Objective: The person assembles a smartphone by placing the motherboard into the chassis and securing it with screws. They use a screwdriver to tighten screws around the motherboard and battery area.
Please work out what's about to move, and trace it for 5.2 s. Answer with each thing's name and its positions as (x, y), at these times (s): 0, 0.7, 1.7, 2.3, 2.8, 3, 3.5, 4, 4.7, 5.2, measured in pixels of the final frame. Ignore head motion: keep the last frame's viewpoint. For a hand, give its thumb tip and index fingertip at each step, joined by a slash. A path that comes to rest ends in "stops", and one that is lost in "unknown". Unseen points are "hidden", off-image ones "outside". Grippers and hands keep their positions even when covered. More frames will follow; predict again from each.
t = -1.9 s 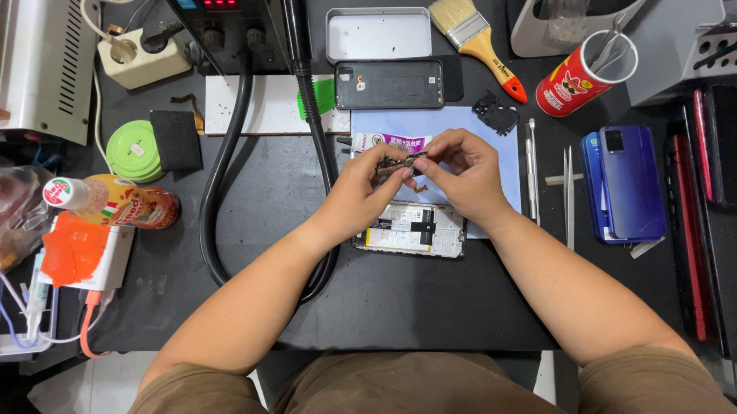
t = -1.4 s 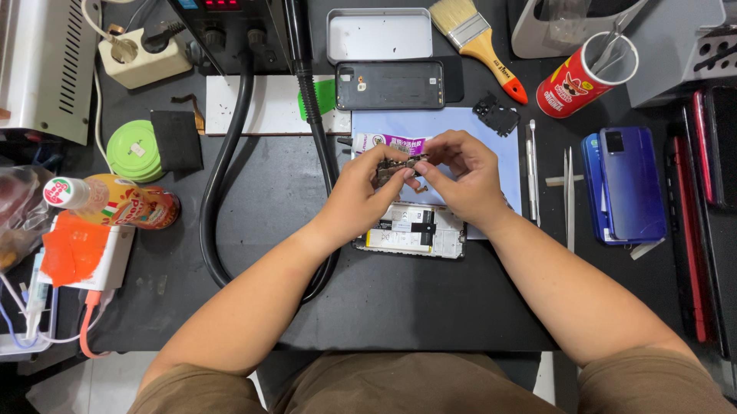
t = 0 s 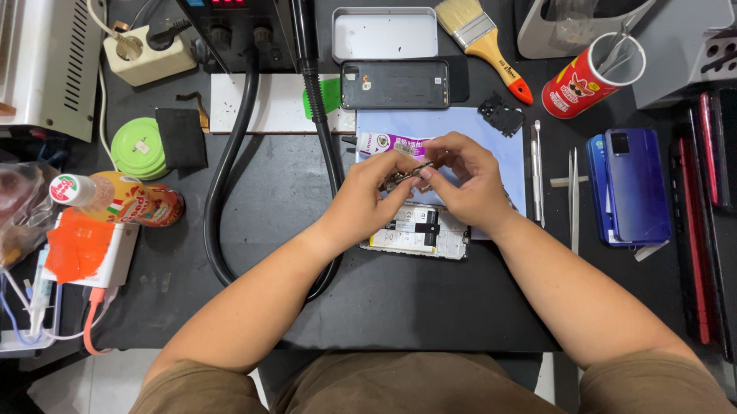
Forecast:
phone motherboard: (405, 176) (402, 167) (408, 167) (386, 141) (392, 146) (396, 150) (405, 154) (409, 160) (415, 167) (408, 172)
tiny camera module: (425, 189) (425, 189) (425, 189) (422, 187) (412, 176) (424, 163) (421, 157) hidden hidden hidden
left hand: (413, 181)/(415, 172) (412, 173)/(400, 158) (402, 161)/(412, 154) (385, 147)/(379, 114) (392, 152)/(382, 121) (397, 154)/(379, 131) (399, 158)/(391, 130) (408, 166)/(394, 140) (409, 166)/(412, 149) (410, 172)/(418, 156)
right hand: (423, 174)/(423, 147) (423, 169)/(437, 128) (427, 171)/(451, 146) (421, 192)/(421, 180) (416, 183)/(418, 177) (427, 162)/(429, 156) (424, 160)/(428, 152) (420, 164)/(424, 154) (415, 169)/(418, 157) (425, 162)/(428, 154)

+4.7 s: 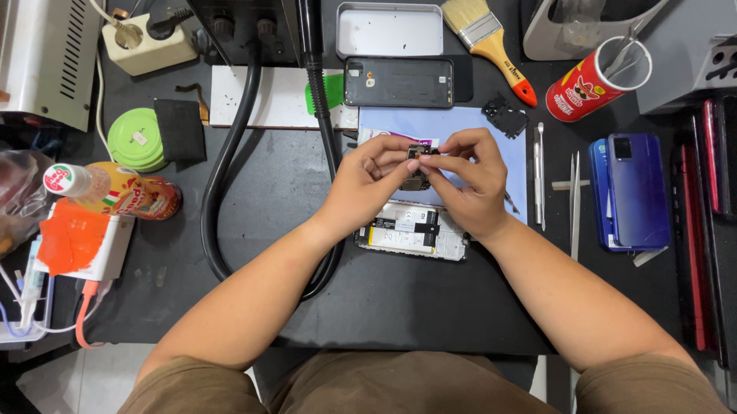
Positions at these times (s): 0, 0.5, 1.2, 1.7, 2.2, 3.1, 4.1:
phone motherboard: (419, 166) (411, 171) (411, 174) (410, 171) (375, 133) (393, 144) (399, 146)
tiny camera module: hidden hidden hidden hidden (396, 172) (410, 166) (432, 140)
left hand: (413, 165)/(416, 147) (414, 171)/(422, 155) (420, 174)/(430, 153) (416, 173)/(425, 148) (368, 131)/(364, 104) (389, 144)/(383, 116) (396, 152)/(390, 117)
right hand: (419, 168)/(422, 156) (429, 162)/(432, 153) (434, 167)/(436, 163) (433, 163)/(436, 163) (435, 163)/(439, 160) (412, 172)/(413, 167) (435, 148)/(435, 137)

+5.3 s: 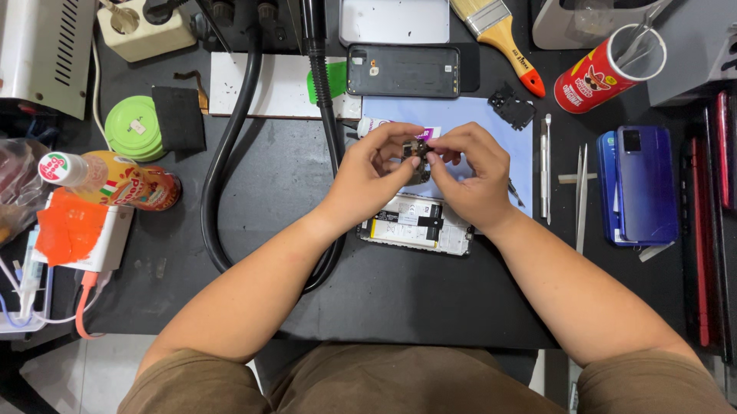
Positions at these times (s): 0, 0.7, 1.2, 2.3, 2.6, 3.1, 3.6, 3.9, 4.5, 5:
phone motherboard: (416, 160) (412, 166) (412, 165) (416, 165) (416, 165) (400, 140) (405, 136) (412, 135) (432, 148) (436, 147)
left hand: (418, 163)/(423, 132) (413, 158)/(409, 144) (417, 162)/(413, 148) (416, 158)/(415, 143) (415, 155)/(417, 142) (393, 131)/(388, 117) (391, 130)/(385, 117) (396, 132)/(392, 107) (415, 153)/(416, 141) (421, 161)/(419, 147)
right hand: (431, 155)/(431, 141) (422, 166)/(432, 148) (423, 165)/(429, 146) (425, 167)/(433, 143) (427, 165)/(432, 146) (421, 208)/(419, 200) (411, 193)/(412, 186) (433, 158)/(423, 146) (429, 157)/(433, 148) (432, 157)/(436, 148)

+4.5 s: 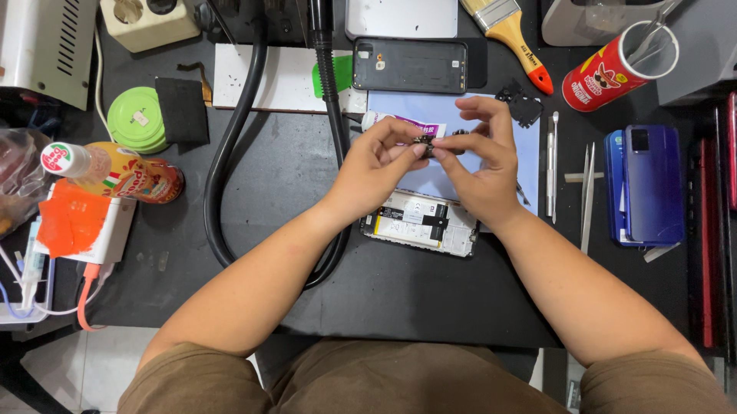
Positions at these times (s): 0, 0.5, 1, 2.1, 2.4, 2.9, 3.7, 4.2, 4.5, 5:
phone motherboard: (435, 145) (440, 144) (438, 145) (443, 149) (446, 149) (444, 147) (434, 131) (468, 107) (465, 107) (500, 94)
phone chassis with battery: (419, 221) (419, 221) (419, 221) (419, 221) (419, 221) (419, 221) (419, 221) (419, 221) (427, 220) (441, 191)
left hand: (418, 151)/(419, 138) (425, 158)/(422, 144) (421, 153)/(424, 142) (425, 158)/(430, 143) (427, 160)/(431, 144) (422, 151)/(428, 139) (416, 147)/(409, 125) (442, 256)/(445, 184) (432, 252)/(450, 189) (449, 227)/(438, 164)
right hand: (432, 154)/(436, 146) (435, 154)/(440, 145) (432, 153)/(437, 141) (440, 150)/(444, 136) (441, 149)/(454, 129) (442, 151)/(465, 126) (454, 141)/(461, 111) (485, 124)/(502, 97) (482, 126)/(498, 101) (508, 119)/(535, 95)

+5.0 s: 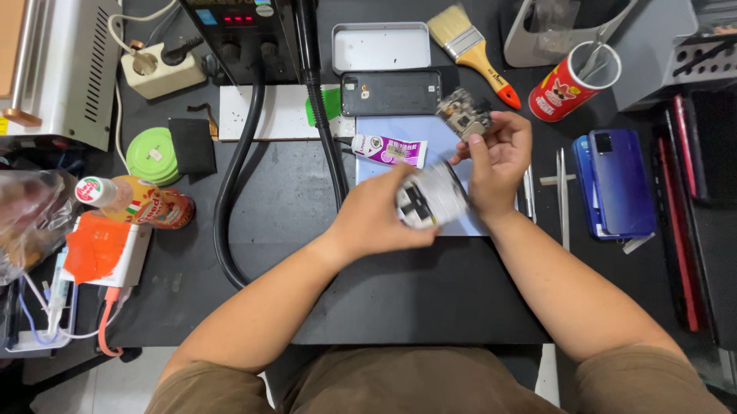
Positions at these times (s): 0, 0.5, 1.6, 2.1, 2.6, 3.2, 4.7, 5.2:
phone motherboard: (464, 116) (461, 116) (417, 141) (419, 142) (419, 144) (410, 153) stops
phone chassis with battery: (420, 201) (402, 180) (408, 180) (409, 181) (410, 184) (407, 194) stops
left hand: (431, 234)/(416, 178) (411, 178)/(402, 141) (411, 182)/(402, 142) (412, 183)/(403, 142) (413, 186)/(405, 147) (396, 159)/(399, 154) (389, 155)/(399, 165) (394, 160)/(403, 160)
right hand: (474, 136)/(493, 115) (470, 137)/(491, 113) (436, 148)/(439, 126) (439, 143)/(437, 124) (435, 145)/(436, 128) (429, 150)/(430, 138) (431, 155)/(425, 142) (429, 158)/(424, 140)

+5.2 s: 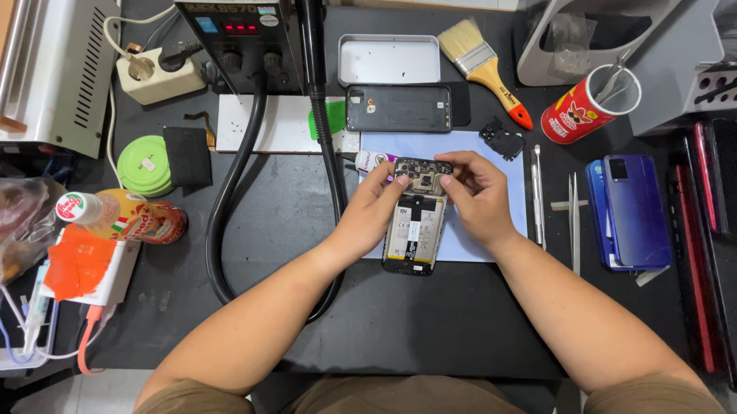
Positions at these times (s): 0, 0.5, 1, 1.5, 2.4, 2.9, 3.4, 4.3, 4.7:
phone motherboard: (423, 176) (430, 186) (400, 155) (411, 161) (391, 148) (400, 156) (398, 158) (346, 141) (351, 136)
phone chassis with battery: (416, 216) (422, 226) (416, 191) (412, 204) (396, 193) (398, 200) (396, 201) (365, 176) (368, 173)
left hand: (405, 179)/(414, 180) (415, 189)/(424, 185) (386, 169)/(392, 166) (392, 169)/(403, 160) (370, 157)/(389, 157) (377, 160)/(394, 163) (398, 173)/(399, 161) (389, 169)/(349, 137) (378, 161)/(353, 138)
right hand: (442, 179)/(437, 160) (433, 184)/(433, 179) (435, 181)/(443, 141) (430, 190)/(430, 159) (431, 192)/(422, 180) (427, 194)/(423, 183) (424, 196)/(422, 184) (406, 232)/(401, 225) (403, 231)/(400, 223)

